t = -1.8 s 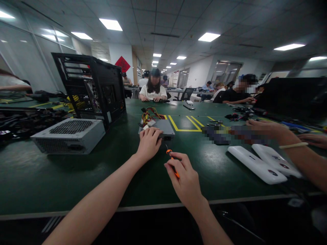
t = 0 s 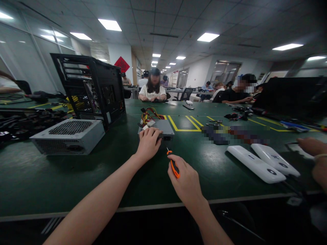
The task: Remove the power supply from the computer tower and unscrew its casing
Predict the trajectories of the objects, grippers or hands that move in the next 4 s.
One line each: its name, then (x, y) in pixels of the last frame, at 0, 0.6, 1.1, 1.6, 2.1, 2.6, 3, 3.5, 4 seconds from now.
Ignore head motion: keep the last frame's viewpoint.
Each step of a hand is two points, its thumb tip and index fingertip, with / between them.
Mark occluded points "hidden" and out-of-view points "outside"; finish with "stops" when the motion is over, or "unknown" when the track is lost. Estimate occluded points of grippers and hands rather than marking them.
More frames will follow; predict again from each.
orange and black screwdriver: (172, 162) (176, 160) (176, 159) (176, 158) (180, 157) (200, 156) (197, 158) (197, 162) (192, 164)
left hand: (159, 139)/(163, 133) (159, 139)/(163, 133) (159, 139)/(162, 133) (160, 139)/(163, 133) (160, 139)/(162, 133) (168, 148)/(170, 147) (169, 154)/(171, 153) (170, 148)/(169, 150) (167, 143)/(169, 146)
right hand: (172, 165)/(168, 158) (174, 162)/(173, 159) (173, 164)/(172, 155) (174, 163)/(177, 155) (180, 160)/(179, 154) (200, 158)/(199, 151) (197, 159)/(194, 154) (198, 164)/(194, 159) (195, 167)/(189, 163)

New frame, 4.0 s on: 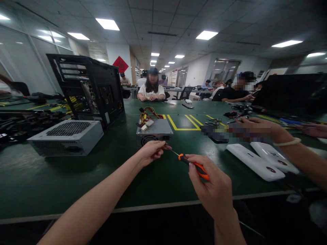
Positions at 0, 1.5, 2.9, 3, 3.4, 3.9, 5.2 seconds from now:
orange and black screwdriver: (190, 163) (188, 161) (182, 163) (181, 164) (185, 161) (187, 158) (182, 160)
left hand: (166, 143)/(167, 146) (165, 141)/(166, 145) (164, 141)/(166, 145) (164, 142)/(166, 146) (164, 143)/(167, 145) (166, 145)/(168, 145) (161, 139)/(163, 134)
right hand: (193, 166)/(187, 162) (191, 165)/(186, 161) (185, 169)/(177, 159) (184, 168)/(176, 159) (188, 166)/(181, 157) (189, 163)/(182, 154) (181, 160)/(175, 156)

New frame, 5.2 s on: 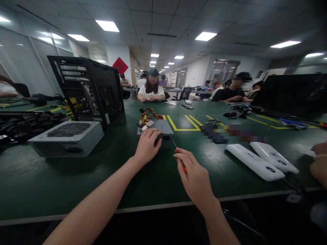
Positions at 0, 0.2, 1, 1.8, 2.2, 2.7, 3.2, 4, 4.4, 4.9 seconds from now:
orange and black screwdriver: (182, 161) (182, 158) (177, 160) (173, 162) (174, 163) (176, 161) (175, 161) (180, 162) (180, 163) (178, 159)
left hand: (160, 139)/(163, 134) (159, 141)/(163, 133) (155, 137)/(155, 137) (155, 139)/(156, 135) (154, 137)/(153, 137) (158, 144)/(158, 134) (156, 142)/(157, 134) stops
right hand: (181, 161)/(174, 156) (182, 162)/(177, 156) (177, 164)/(173, 160) (172, 168)/(166, 163) (174, 166)/(172, 159) (174, 164)/(173, 159) (176, 164)/(174, 159) (179, 165)/(179, 160) (176, 168)/(177, 158) (180, 164)/(176, 155)

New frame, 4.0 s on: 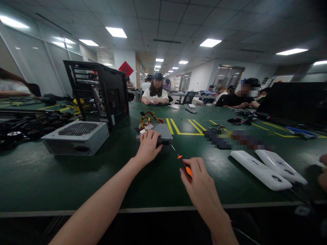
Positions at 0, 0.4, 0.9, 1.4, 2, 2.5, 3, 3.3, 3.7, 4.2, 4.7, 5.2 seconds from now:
right hand: (184, 168)/(184, 164) (181, 171)/(181, 161) (185, 168)/(181, 158) (183, 169)/(180, 161) (183, 168)/(181, 162) (183, 169)/(180, 162) (183, 166)/(179, 165) (189, 164)/(185, 164) (188, 163)/(185, 163) (180, 168)/(174, 166) (180, 173)/(175, 167) (185, 170)/(182, 163)

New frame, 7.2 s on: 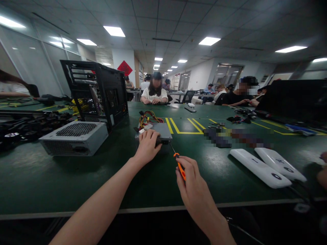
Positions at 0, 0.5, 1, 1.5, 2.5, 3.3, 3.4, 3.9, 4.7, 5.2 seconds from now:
right hand: (181, 170)/(178, 159) (181, 169)/(179, 161) (183, 168)/(182, 160) (180, 169)/(179, 160) (178, 170)/(177, 164) (183, 166)/(182, 159) (182, 167)/(183, 160) (183, 167)/(183, 160) (180, 171)/(176, 161) (173, 172)/(176, 174)

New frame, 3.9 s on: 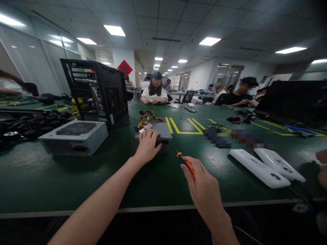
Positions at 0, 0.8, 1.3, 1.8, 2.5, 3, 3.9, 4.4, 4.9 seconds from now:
orange and black screwdriver: (184, 161) (178, 165) (179, 167) (151, 171) (151, 171) (164, 169) (194, 166) (189, 161) (189, 160)
left hand: (160, 144)/(160, 136) (160, 144)/(160, 136) (160, 144)/(160, 136) (160, 144)/(160, 136) (165, 148)/(164, 147) (161, 159)/(160, 159) (164, 142)/(165, 140) (162, 146)/(165, 136) (161, 145)/(165, 136)
right hand: (183, 166)/(183, 159) (180, 171)/(176, 160) (173, 171)/(176, 173) (176, 171)/(166, 163) (163, 176)/(158, 174) (162, 176)/(159, 176) (195, 167)/(197, 164) (188, 161)/(189, 161) (188, 161)/(190, 161)

